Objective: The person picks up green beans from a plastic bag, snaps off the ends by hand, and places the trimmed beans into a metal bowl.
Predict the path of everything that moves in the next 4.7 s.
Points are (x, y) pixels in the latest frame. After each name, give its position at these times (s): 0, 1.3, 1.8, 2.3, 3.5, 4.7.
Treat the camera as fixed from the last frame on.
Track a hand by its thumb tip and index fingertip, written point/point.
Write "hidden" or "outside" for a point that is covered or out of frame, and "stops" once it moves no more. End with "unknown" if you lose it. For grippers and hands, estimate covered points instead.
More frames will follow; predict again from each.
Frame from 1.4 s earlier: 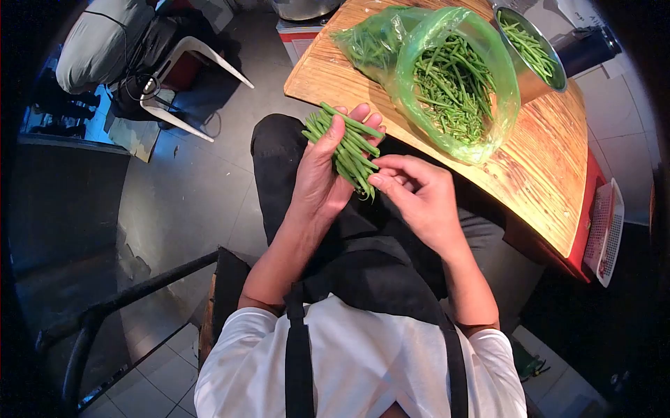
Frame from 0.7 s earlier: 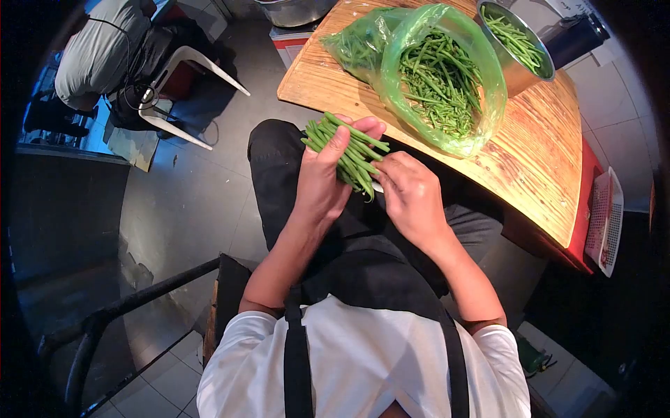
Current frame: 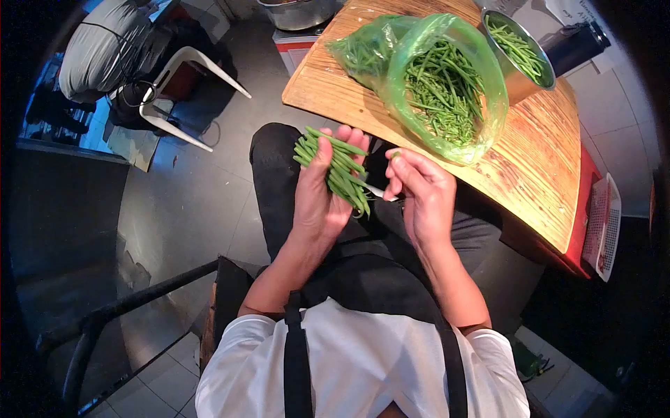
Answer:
bunch of green beans: (335, 168) (337, 153) (344, 155) (337, 154) stops
left hand: (319, 142)/(329, 129) (334, 134)/(335, 122) (330, 126)/(345, 119) (333, 127)/(345, 121) (315, 118)/(338, 105) (321, 127)/(331, 117)
right hand: (399, 159)/(389, 153) (365, 187)/(366, 198) (380, 173)/(374, 178) (433, 152)/(425, 153) (358, 189)/(368, 180) (368, 173)/(360, 173)

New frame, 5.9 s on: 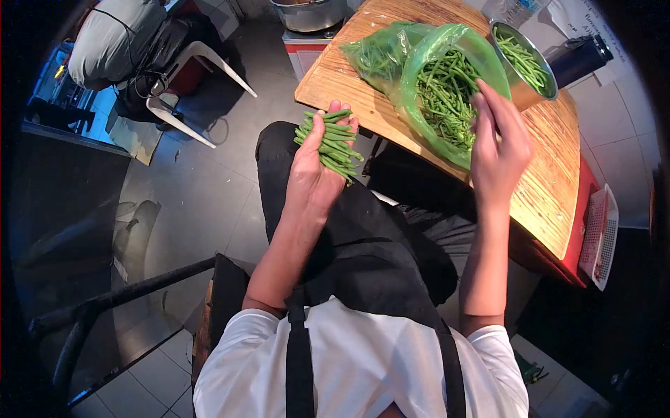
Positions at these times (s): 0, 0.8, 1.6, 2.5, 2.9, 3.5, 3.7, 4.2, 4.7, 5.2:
bunch of green beans: (331, 144) (345, 137) (337, 148) (338, 138) (338, 138) (332, 135) (333, 135) (336, 133) (337, 139) (356, 33)
left hand: (313, 115)/(331, 105) (328, 111)/(347, 104) (317, 122)/(335, 109) (322, 113)/(345, 101) (321, 114)/(345, 102) (311, 110)/(331, 96) (314, 109)/(335, 96) (318, 108)/(341, 94) (317, 113)/(340, 99) (351, 1)/(363, 3)
right hand: (479, 102)/(480, 86) (368, 177)/(369, 167) (388, 154)/(385, 154) (369, 168)/(370, 153) (368, 168)/(370, 161) (450, 146)/(440, 152) (464, 112)/(469, 103) (359, 174)/(360, 167) (383, 165)/(371, 171) (493, 123)/(492, 100)

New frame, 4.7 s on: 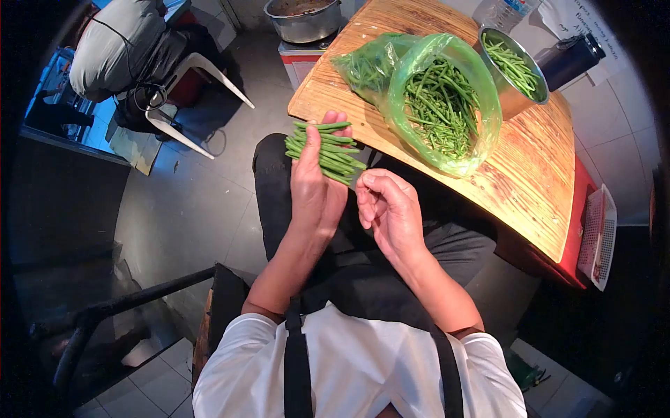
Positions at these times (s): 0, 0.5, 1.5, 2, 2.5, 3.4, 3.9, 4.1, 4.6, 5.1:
bunch of green beans: (327, 153) (338, 51) (536, 84) (537, 82) (537, 82) hidden hidden hidden hidden hidden
green plastic bag of beans: (427, 97) (427, 97) (427, 97) (427, 97) (427, 97) (427, 97) (427, 97) (425, 92) (423, 89) (425, 79)
left hand: (307, 128)/(330, 113) (334, 19)/(347, 18) (510, 88)/(511, 81) (518, 46)/(512, 34) (519, 63)/(513, 48) (418, 126)/(423, 123) (433, 118)/(435, 108) (439, 93)/(438, 84) (439, 79)/(434, 77) (447, 53)/(443, 42)
right hand: (372, 176)/(360, 183) (481, 130)/(479, 108) (485, 150)/(491, 140) (483, 150)/(487, 140) (481, 150)/(484, 140) (461, 126)/(461, 120) (467, 120)/(469, 108) (478, 116)/(478, 106) (473, 109)/(476, 110) (467, 101)/(467, 98)

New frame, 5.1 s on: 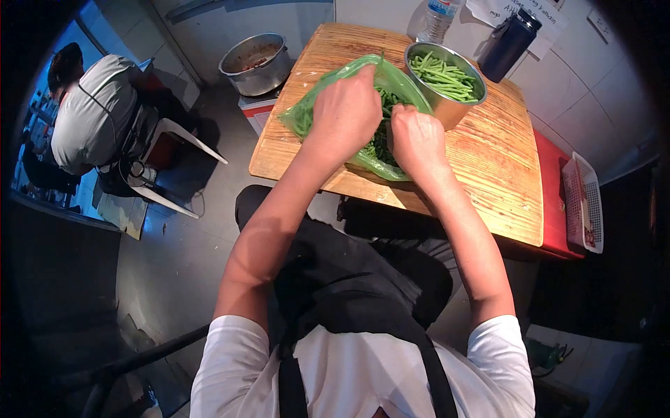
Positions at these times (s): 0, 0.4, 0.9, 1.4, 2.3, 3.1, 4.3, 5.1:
bunch of green beans: hidden hidden (405, 109) (404, 138) (403, 143) (368, 154) (373, 180) (355, 214)
green plastic bag of beans: (361, 115) (364, 120) (366, 124) stops
left hand: (368, 89)/(365, 79) (366, 112)/(362, 113) (358, 105)/(359, 103) (379, 139)/(393, 141) (410, 139)/(421, 135) (379, 151)/(392, 145) (380, 200)/(385, 203) (364, 204)/(372, 196)
right hand: (403, 125)/(403, 122) (410, 110)/(416, 114) (429, 125)/(429, 119) (442, 139)/(436, 137) (417, 178)/(425, 162) (431, 119)/(428, 116) (383, 125)/(386, 122) (385, 200)/(386, 196)

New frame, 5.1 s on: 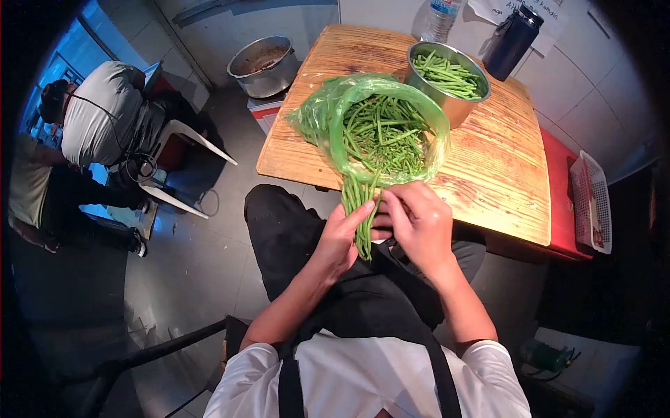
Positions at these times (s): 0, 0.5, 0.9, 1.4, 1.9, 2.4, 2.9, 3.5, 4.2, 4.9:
bunch of green beans: (360, 212) (364, 232) (362, 231) (350, 226) (329, 218) (319, 219) (334, 224) (346, 241) (347, 235) (348, 231)
left hand: (368, 201)/(377, 194) (382, 233)/(385, 219) (379, 235)/(384, 220) (366, 216)/(368, 226) (336, 201)/(344, 211) (324, 199)/(332, 209) (334, 204)/(350, 201) (344, 225)/(354, 216) (354, 224)/(364, 223) (362, 226)/(366, 229)
right hand: (389, 198)/(389, 193) (378, 207)/(374, 189) (373, 219)/(373, 209) (400, 144)/(396, 135) (390, 128)/(392, 119) (361, 140)/(364, 130) (359, 213)/(350, 191) (358, 237)/(355, 219) (363, 226)/(363, 217) (371, 217)/(373, 214)

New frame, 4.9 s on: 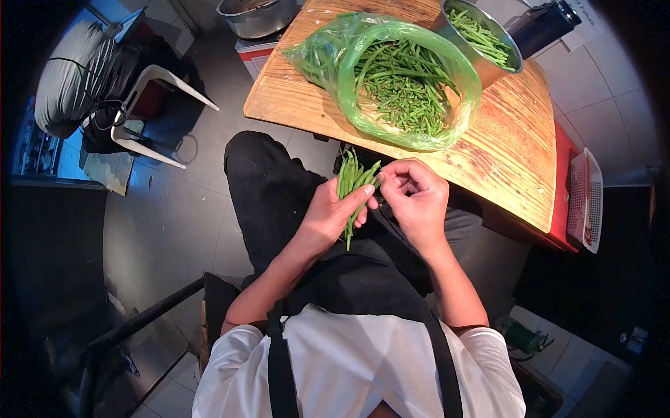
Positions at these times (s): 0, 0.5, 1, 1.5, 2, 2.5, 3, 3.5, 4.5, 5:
bunch of green beans: (353, 191) (349, 182) (334, 172) (328, 167) (343, 169) (343, 166) (295, 161) (299, 156) (319, 161) (310, 170)
left hand: (370, 187)/(373, 189) (368, 183)/(368, 191) (351, 173)/(351, 179) (347, 167)/(348, 173) (363, 174)/(364, 174) (352, 175)/(344, 170) (316, 160)/(326, 158) (324, 160)/(333, 158) (333, 173)/(327, 175) (328, 179)/(324, 174)
right hand: (383, 178)/(385, 174) (386, 184)/(388, 178) (445, 88)/(443, 79) (389, 134)/(390, 123) (386, 174)/(382, 170) (372, 174)/(370, 172) (422, 123)/(413, 117) (355, 132)/(349, 113) (355, 169)/(351, 166) (350, 163)/(343, 164)

